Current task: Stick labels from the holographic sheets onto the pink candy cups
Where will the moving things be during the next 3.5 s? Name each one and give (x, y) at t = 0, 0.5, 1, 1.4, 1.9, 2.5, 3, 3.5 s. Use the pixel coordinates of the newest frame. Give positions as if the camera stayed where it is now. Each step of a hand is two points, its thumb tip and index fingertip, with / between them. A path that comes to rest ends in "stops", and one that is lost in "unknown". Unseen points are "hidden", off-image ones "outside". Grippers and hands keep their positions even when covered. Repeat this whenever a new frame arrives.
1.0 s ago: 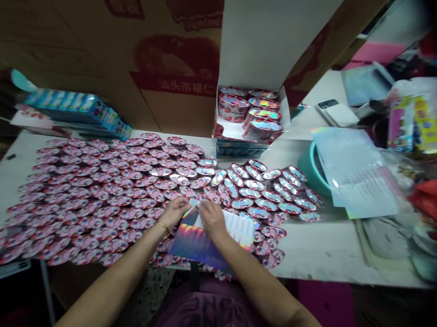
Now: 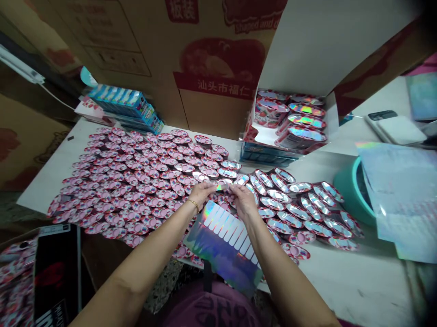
holographic label strip: hidden hidden (210, 205) (210, 208) (204, 223) (223, 202) (234, 200) (234, 200)
left hand: (219, 187)/(216, 190) (216, 183)/(213, 183) (208, 206)/(209, 207) (210, 208)/(211, 209) (196, 214)/(198, 209) (219, 202)/(217, 195) (228, 194)/(232, 186) (229, 191)/(234, 185)
right hand: (231, 185)/(230, 186) (230, 181)/(231, 179) (217, 209)/(214, 203) (214, 215)/(211, 206) (212, 223)/(213, 217) (232, 204)/(233, 202) (241, 207)/(239, 208) (241, 205)/(239, 208)

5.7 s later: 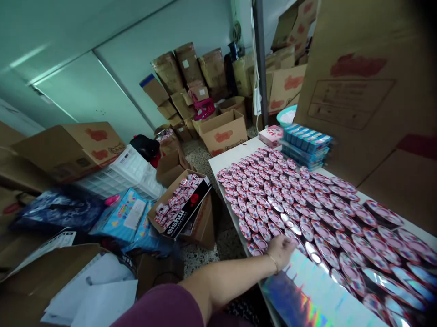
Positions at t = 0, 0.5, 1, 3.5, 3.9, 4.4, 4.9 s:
holographic label sheet with white backing: (318, 298) (345, 316) outside outside outside (307, 280) (310, 265)
holographic label strip: hidden hidden hidden hidden hidden (397, 319) outside
left hand: (297, 248)/(296, 245) (308, 282)/(298, 260) (326, 274)/(329, 256) (350, 253)/(343, 252) outside/(419, 318) (384, 309)/(362, 296) (409, 313)/(414, 322)

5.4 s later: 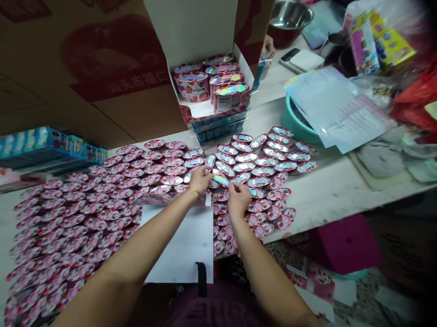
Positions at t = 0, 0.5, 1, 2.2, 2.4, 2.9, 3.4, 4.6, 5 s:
holographic label sheet with white backing: (179, 238) (179, 238) (175, 239) (179, 246) (179, 246) (179, 246) (179, 246) (190, 241) (191, 236)
holographic label strip: hidden hidden hidden hidden hidden hidden hidden (222, 204) (243, 203)
left hand: (214, 176)/(213, 170) (214, 170)/(217, 165) (190, 198)/(190, 190) (220, 198)/(220, 200) (222, 199)/(219, 203) (220, 197)/(219, 202) (212, 199)/(209, 195) (212, 204)/(217, 204) (227, 207)/(230, 197)
right hand: (232, 183)/(230, 185) (228, 181)/(226, 183) (227, 191)/(220, 186) (236, 198)/(237, 199) (237, 196)/(239, 198) (238, 190)/(238, 193) (240, 190)/(238, 188) (234, 205)/(233, 207) (253, 203)/(251, 204)

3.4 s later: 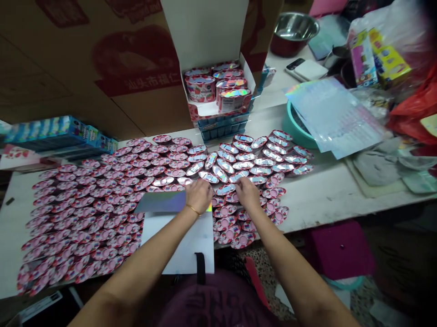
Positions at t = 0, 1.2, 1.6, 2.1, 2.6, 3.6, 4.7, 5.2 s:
holographic label sheet with white backing: (178, 231) (188, 225) (189, 222) (189, 222) (189, 222) (189, 228) (166, 231) (162, 231)
holographic label strip: hidden (220, 195) (238, 195) (265, 185) (276, 178) stops
holographic label strip: hidden hidden hidden hidden hidden hidden (183, 194) (216, 197)
left hand: (211, 190)/(208, 187) (210, 195)/(215, 196) (224, 199)/(228, 190) (256, 187)/(254, 190) (269, 181)/(264, 184) (201, 195)/(195, 190) (178, 191)/(174, 193) (208, 196)/(210, 191)
right hand: (238, 185)/(236, 183) (230, 196)/(229, 198) (247, 195)/(246, 197) (279, 183)/(278, 183) (285, 172)/(282, 173) (227, 194)/(223, 189) (189, 201)/(185, 200) (224, 196)/(224, 198)

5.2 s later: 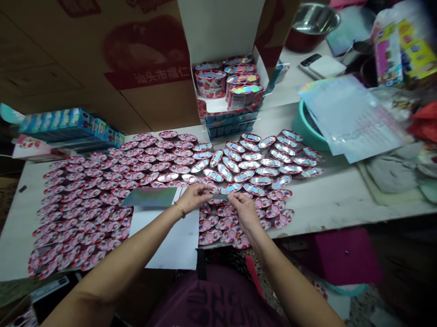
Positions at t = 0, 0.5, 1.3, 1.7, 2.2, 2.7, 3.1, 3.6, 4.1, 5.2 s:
holographic label strip: (221, 196) (240, 195) stops
holographic label strip: hidden hidden hidden hidden (171, 194) (212, 199) (243, 209) (269, 206) (261, 202) (259, 203)
left hand: (213, 194)/(214, 190) (232, 196)/(229, 188) (174, 196)/(172, 189) (170, 191)/(168, 192) (172, 188)/(172, 189) (200, 196)/(207, 192) (240, 213)/(237, 203) (261, 208)/(259, 206) (255, 202)/(251, 206) (159, 201)/(157, 194)
right hand: (229, 196)/(228, 198) (252, 195)/(250, 197) (216, 198)/(210, 194) (174, 197)/(171, 190) (175, 201)/(172, 198) (221, 205)/(218, 204) (258, 210)/(256, 207) (285, 208)/(282, 205) (274, 201)/(270, 201) (196, 199)/(190, 193)

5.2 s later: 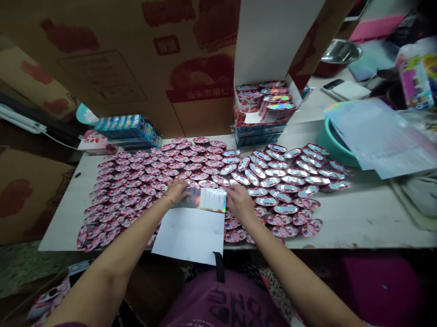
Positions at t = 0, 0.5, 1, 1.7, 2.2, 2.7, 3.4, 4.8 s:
holographic label sheet with white backing: (193, 223) (194, 232) (188, 226) (190, 223) (188, 225) (192, 229) (196, 233) (200, 233)
holographic label strip: hidden (192, 193) (226, 190) (239, 187) stops
holographic label strip: hidden hidden hidden hidden hidden hidden (189, 198) (256, 197)
left hand: (192, 194)/(190, 189) (190, 192)/(184, 197) (217, 181)/(222, 185) (234, 181)/(235, 172) (191, 193)/(190, 184) (186, 196)/(183, 196) (186, 199)/(185, 202) (238, 191)/(239, 189)
right hand: (230, 194)/(223, 189) (197, 197)/(194, 194) (236, 192)/(235, 196) (244, 190)/(243, 193) (239, 189)/(231, 182) (188, 199)/(184, 192) (193, 203)/(192, 204) (274, 201)/(273, 201)

